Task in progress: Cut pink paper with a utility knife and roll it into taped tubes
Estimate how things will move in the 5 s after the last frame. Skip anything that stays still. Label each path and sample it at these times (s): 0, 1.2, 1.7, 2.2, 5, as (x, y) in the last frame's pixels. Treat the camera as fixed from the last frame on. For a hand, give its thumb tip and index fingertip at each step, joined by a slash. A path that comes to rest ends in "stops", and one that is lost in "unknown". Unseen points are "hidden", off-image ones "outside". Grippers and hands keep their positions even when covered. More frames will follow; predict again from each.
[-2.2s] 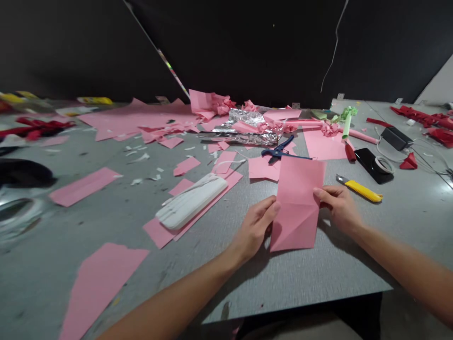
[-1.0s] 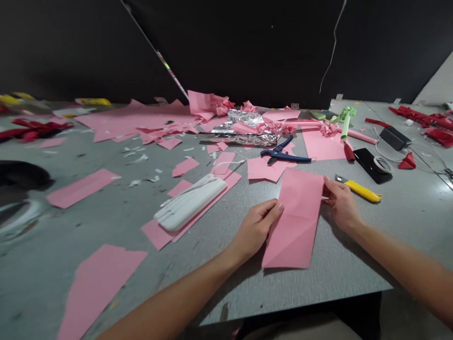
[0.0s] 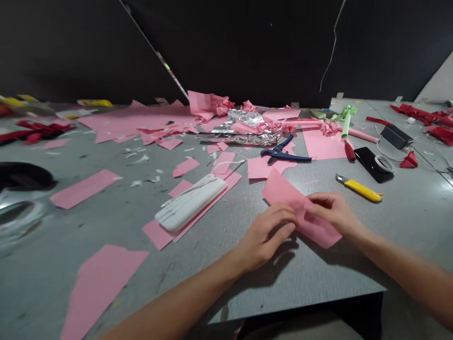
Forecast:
creased pink paper sheet: (301, 210) (328, 167) (332, 164) (332, 163) (308, 194)
left hand: (295, 225)/(299, 231) (297, 325)/(296, 289) unknown
right hand: (300, 209)/(299, 209) (338, 165)/(340, 164) (343, 164)/(345, 163) (343, 163)/(343, 162) (318, 181)/(326, 187)

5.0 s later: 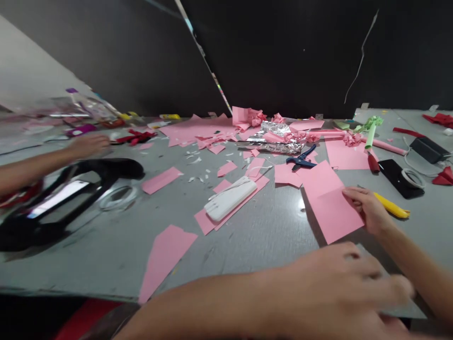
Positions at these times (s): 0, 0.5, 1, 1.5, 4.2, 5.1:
creased pink paper sheet: (330, 201) (326, 196) (329, 196) (329, 196) (312, 215) (305, 236)
yellow utility knife: (387, 204) (387, 204) (387, 204) (387, 204) (387, 204) (377, 197)
left hand: (395, 338)/(411, 334) outside (341, 264)/(361, 252) (320, 228)/(327, 208) unknown
right hand: (340, 190)/(348, 196) (336, 193)/(340, 194) (336, 195)/(338, 195) (336, 192)/(340, 196) (321, 212)/(325, 213) (372, 197)/(367, 194)

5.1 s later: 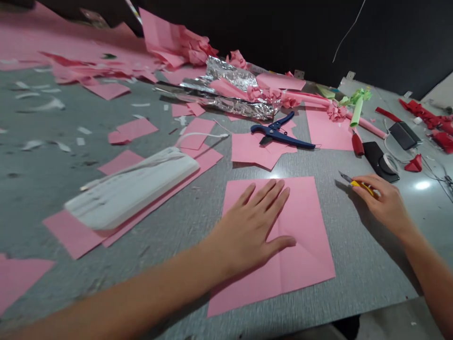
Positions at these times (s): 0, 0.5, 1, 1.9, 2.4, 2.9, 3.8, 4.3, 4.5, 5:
creased pink paper sheet: (277, 240) (277, 229) (277, 229) (277, 229) (277, 229) (282, 230) (280, 229) (271, 218) stops
yellow utility knife: (362, 187) (323, 209) (320, 203) (317, 210) (318, 209) (328, 205) (330, 206) (321, 200) stops
left hand: (297, 240)/(289, 191) (295, 246)/(292, 197) (291, 237)/(290, 192) (290, 236)/(288, 195) (289, 235)/(290, 198) (273, 247)/(288, 220) (287, 233)/(288, 201) (284, 221)/(281, 189) stops
right hand: (356, 186)/(351, 182) (318, 212)/(310, 212) (318, 211)/(306, 203) (319, 215)/(306, 212) (319, 215)/(307, 214) (327, 212)/(313, 207) (328, 210)/(315, 206) (318, 205)/(309, 201) stops

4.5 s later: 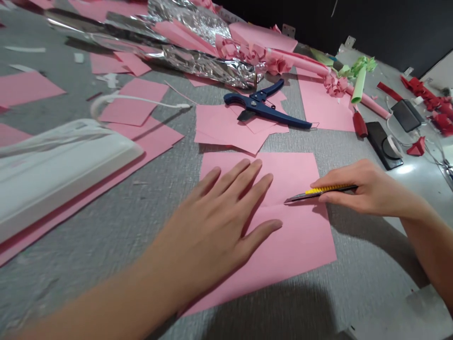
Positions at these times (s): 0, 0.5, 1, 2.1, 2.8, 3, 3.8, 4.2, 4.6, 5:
yellow utility knife: (321, 192) (321, 192) (321, 191) (319, 193) (324, 194) (324, 194) (328, 193) (330, 192) (334, 191) (337, 191)
right hand: (318, 199)/(306, 195) (319, 198)/(305, 193) (320, 197)/(306, 195) (322, 198)/(309, 199) (325, 200)/(312, 201) (326, 199)/(315, 201) (331, 198)/(316, 194) (334, 197)/(319, 194) (337, 197)/(321, 193) (340, 197)/(325, 194)

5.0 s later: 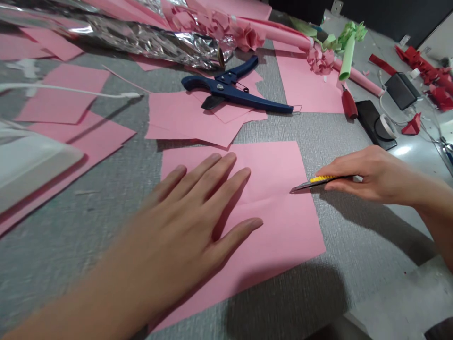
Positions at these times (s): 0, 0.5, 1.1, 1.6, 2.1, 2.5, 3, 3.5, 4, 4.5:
creased pink paper sheet: (236, 213) (236, 213) (236, 213) (236, 213) (251, 219) (278, 238) (278, 229) (273, 228) stops
yellow utility knife: (325, 180) (330, 180) (337, 179) (343, 178) (369, 164) (345, 174) (332, 198) (314, 204) (307, 207) (305, 209)
left hand: (255, 219)/(253, 174) (256, 219)/(252, 174) (256, 220)/(252, 174) (257, 219)/(252, 172) (261, 228)/(260, 186) (261, 247)/(282, 249) (260, 261)/(255, 197) (264, 246)/(262, 187) (264, 246)/(263, 187) (261, 251)/(263, 186)
right hand: (327, 187)/(313, 185) (333, 186)/(319, 186) (340, 185)/(326, 183) (344, 185)/(330, 183) (362, 172)/(353, 165) (340, 185)/(326, 175) (331, 209)/(314, 193) (316, 217)/(298, 206) (310, 219)/(290, 211) (316, 216)/(289, 217)

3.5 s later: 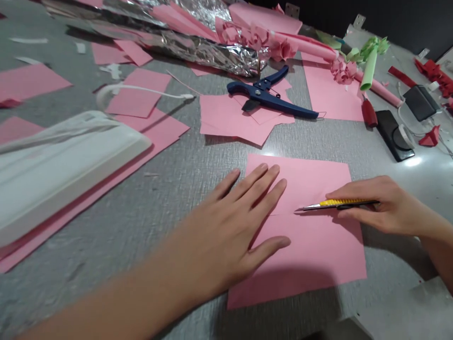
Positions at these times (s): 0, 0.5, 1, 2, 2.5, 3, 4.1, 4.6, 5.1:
yellow utility knife: (335, 204) (329, 205) (327, 207) (336, 205) (339, 205) (343, 205) (349, 206) (353, 206) (357, 207)
left hand: (287, 238)/(287, 185) (287, 238)/(287, 184) (285, 241)/(289, 184) (283, 239)/(291, 184) (282, 239)/(289, 184) (280, 240)/(287, 183) (281, 239)/(286, 183) (278, 237)/(286, 183) (276, 238)/(285, 182)
right hand: (337, 215)/(319, 204) (332, 217)/(313, 208) (338, 214)/(313, 213) (344, 214)/(324, 212) (349, 213)/(328, 210) (349, 215)/(326, 208) (355, 215)/(332, 210) (358, 214)/(337, 211) (363, 216)/(341, 211)

